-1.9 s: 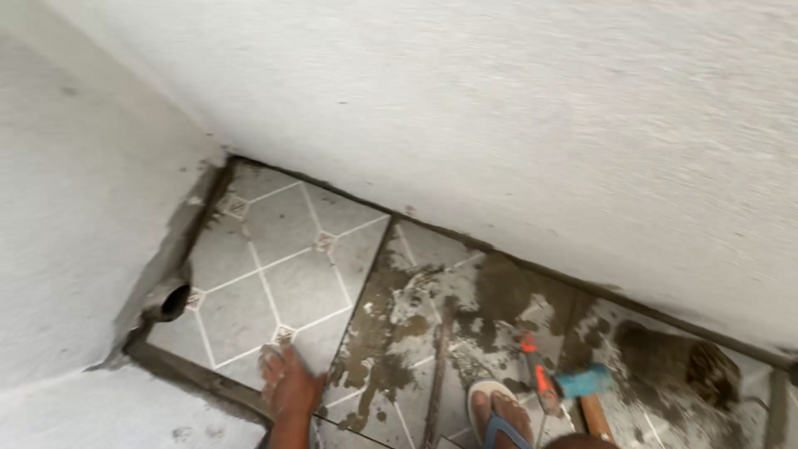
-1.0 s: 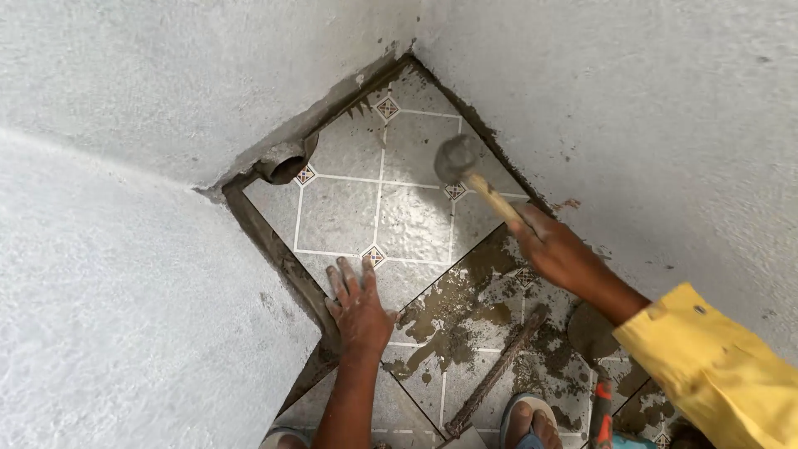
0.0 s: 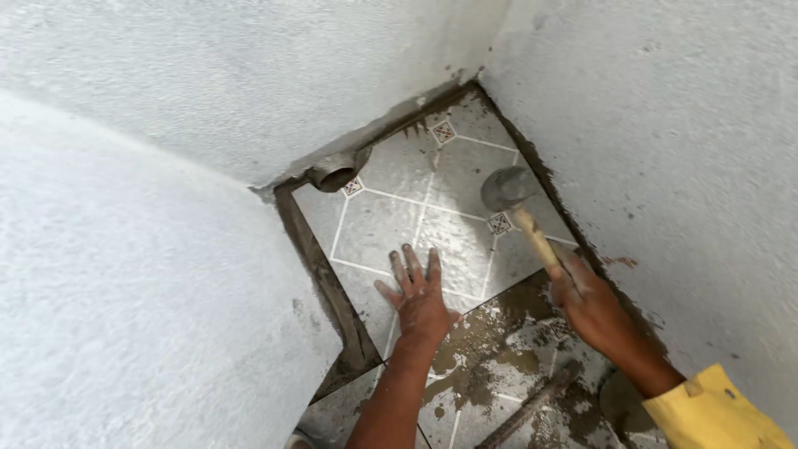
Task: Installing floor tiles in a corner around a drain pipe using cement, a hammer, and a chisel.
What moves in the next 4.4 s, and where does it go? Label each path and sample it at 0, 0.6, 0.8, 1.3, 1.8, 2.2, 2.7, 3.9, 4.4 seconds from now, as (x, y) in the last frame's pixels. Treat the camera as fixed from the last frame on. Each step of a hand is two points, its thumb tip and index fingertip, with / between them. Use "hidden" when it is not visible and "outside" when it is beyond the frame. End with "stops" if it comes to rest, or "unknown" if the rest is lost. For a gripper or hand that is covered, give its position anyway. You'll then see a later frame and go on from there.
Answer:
rubber mallet with wooden handle: (521, 216) (500, 244) (503, 237) (509, 244) (541, 225) (556, 233) (549, 240) (553, 250) (545, 248)
left hand: (457, 316)/(427, 246) (459, 312)/(428, 244) (459, 313)/(428, 244) (461, 311)/(430, 244) (494, 293)/(447, 226) (499, 295)/(454, 228) (522, 281)/(473, 214) stops
right hand: (547, 275)/(543, 249) (526, 283)/(521, 255) (529, 282)/(525, 259) (545, 284)/(539, 260) (568, 271)/(562, 252) (587, 273)/(583, 257) (582, 278)/(578, 258) (578, 287)/(570, 271) (573, 290)/(571, 273)

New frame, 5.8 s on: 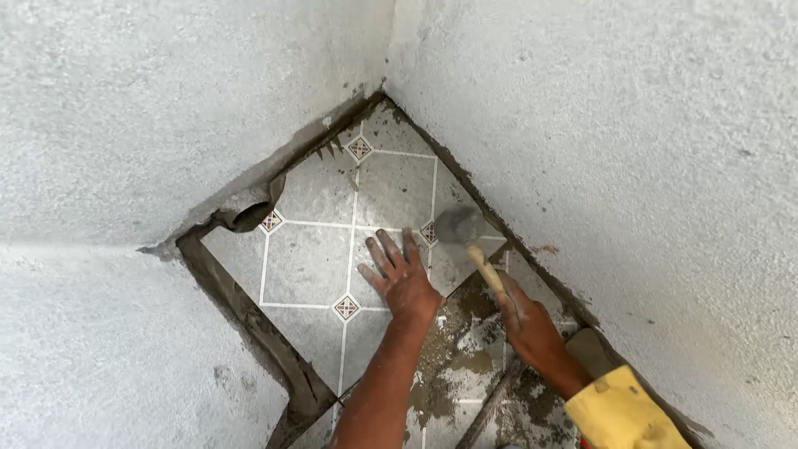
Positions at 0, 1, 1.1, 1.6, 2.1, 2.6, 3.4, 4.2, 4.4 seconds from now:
rubber mallet with wooden handle: (475, 252) (459, 253) (457, 245) (453, 250) (445, 191) (407, 133) (350, 158) (308, 199) (301, 203)
left hand: (443, 304)/(399, 230) (405, 339)/(389, 247) (389, 349)/(384, 256) (372, 357)/(363, 266) (373, 363)/(364, 272) (376, 365)/(364, 271) (373, 355)/(301, 318) (368, 350)/(299, 343) (369, 353)/(300, 343)
right hand: (500, 291)/(497, 272) (490, 291)/(492, 269) (486, 287)/(490, 268) (477, 293)/(479, 269) (465, 248)/(469, 218) (429, 178)/(433, 154) (385, 203)/(385, 174) (347, 232)/(348, 204) (341, 237)/(342, 210)

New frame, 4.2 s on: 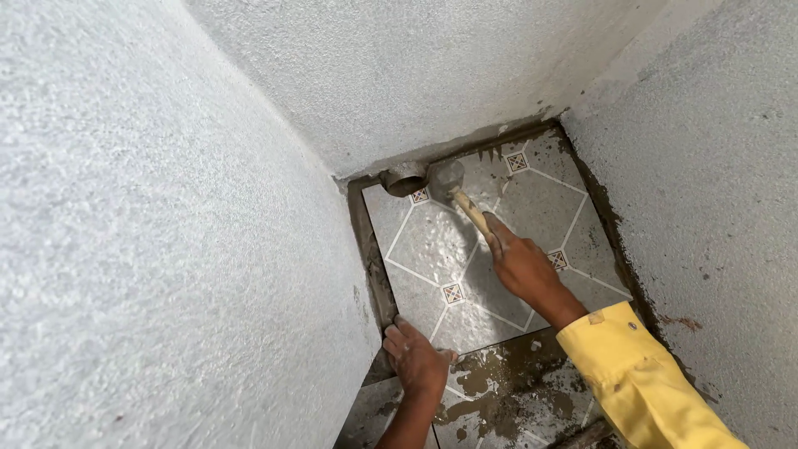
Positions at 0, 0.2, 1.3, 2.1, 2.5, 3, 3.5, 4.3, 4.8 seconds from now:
rubber mallet with wooden handle: (461, 200) (455, 201) (427, 228) (590, 253) (600, 245) (593, 272) (601, 272) (590, 281) (594, 241)
left hand: (451, 353)/(391, 320) (451, 356)/(391, 320) (455, 356)/(388, 319) (454, 364)/(387, 328) (440, 342)/(388, 336) (509, 339)/(477, 280) (529, 323)/(487, 257) (535, 325)/(492, 254) (542, 323)/(499, 254)
right hand: (488, 239)/(489, 217) (481, 241)/(483, 220) (458, 260)/(455, 235) (609, 291)/(610, 270) (615, 294)/(617, 274) (621, 310)/(619, 293) (620, 318)/(618, 300) (613, 325)/(614, 309) (607, 288)/(610, 270)

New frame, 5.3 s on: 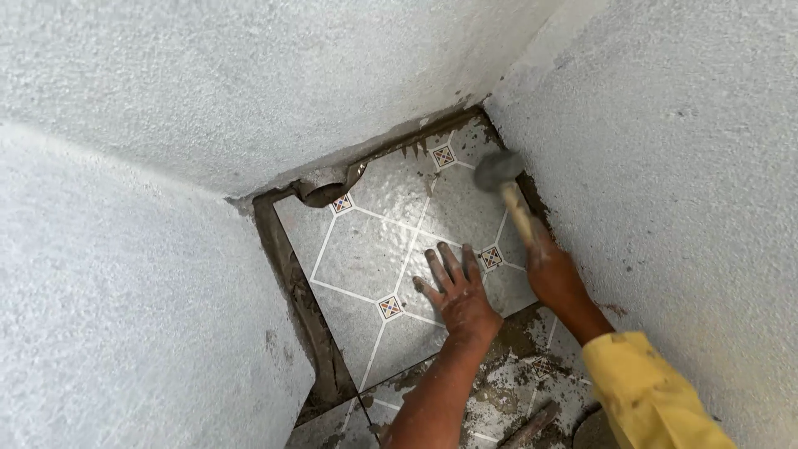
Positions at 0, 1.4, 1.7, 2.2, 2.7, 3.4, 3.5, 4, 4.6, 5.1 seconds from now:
rubber mallet with wooden handle: (511, 197) (536, 249) (561, 257) (547, 257) (539, 236) (527, 249) (527, 248) (532, 248) stops
left hand: (502, 323)/(461, 246) (511, 309)/(457, 238) (510, 306)/(458, 235) (508, 303)/(456, 234) (501, 289)/(454, 244) (385, 360)/(356, 278) (374, 364)/(355, 278) (373, 365)/(310, 312) (377, 282)/(324, 249) (355, 208)/(307, 190)
right hand: (534, 236)/(534, 210) (565, 286)/(559, 270) (575, 304)/(571, 284) (570, 307)/(569, 289) (561, 277)/(565, 258) (548, 293)/(550, 270) (548, 293)/(551, 272) (554, 296)/(558, 274) (556, 297)/(560, 275) (553, 285)/(559, 275)

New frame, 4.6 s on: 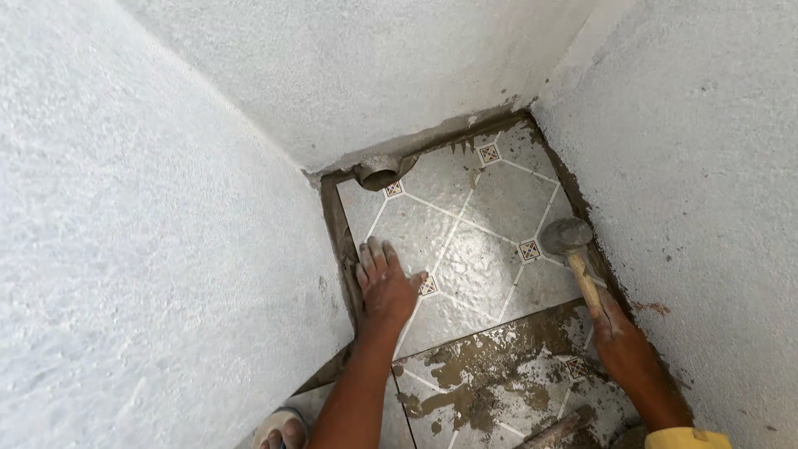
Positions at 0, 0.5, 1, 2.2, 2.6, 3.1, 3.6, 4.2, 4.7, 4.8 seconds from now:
rubber mallet with wooden handle: (577, 262) (577, 262) (582, 250) (512, 177) (471, 187) (453, 179) (424, 193) (468, 181) (541, 206) (570, 220)
left hand: (423, 276)/(379, 240) (410, 208)/(370, 189) (428, 204)/(393, 179) (426, 240)/(389, 181) (425, 239)/(389, 180) (425, 232)/(365, 189) (431, 254)/(366, 214) (430, 252)/(366, 210) (429, 259)/(366, 215) (429, 259)/(368, 214)
right hand: (595, 307)/(601, 288) (594, 296)/(600, 290) (594, 289)/(600, 285) (526, 221)/(533, 205) (495, 219)/(497, 202) (478, 209)/(482, 195) (455, 221)/(453, 199) (493, 211)/(494, 195) (565, 242)/(566, 228) (587, 263)/(585, 247)

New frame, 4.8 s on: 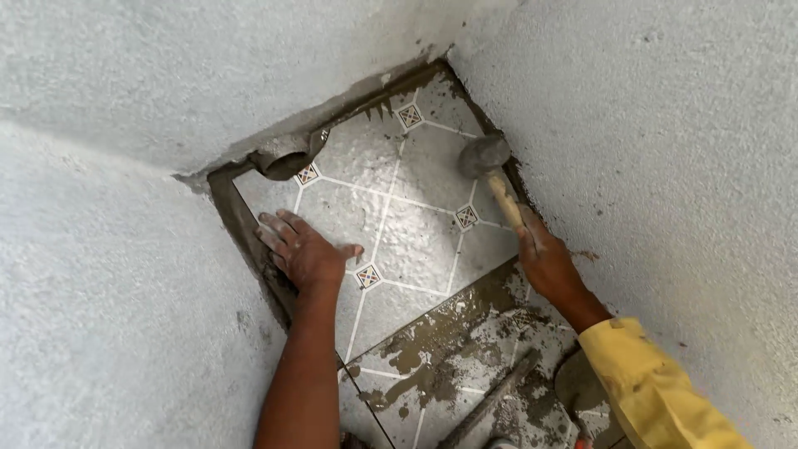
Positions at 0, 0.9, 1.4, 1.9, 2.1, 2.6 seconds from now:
rubber mallet with wooden handle: (497, 185) (525, 229) (511, 219) (499, 167) (497, 145) (487, 153)
left hand: (360, 250)/(278, 214) (502, 276)/(450, 201) (493, 275)/(450, 200) (484, 274)/(452, 201) stops
right hand: (518, 230)/(516, 209) (553, 267)/(551, 248) (540, 256)/(540, 238) (519, 214)/(519, 193) (513, 199)/(513, 178) (507, 197)/(510, 173)

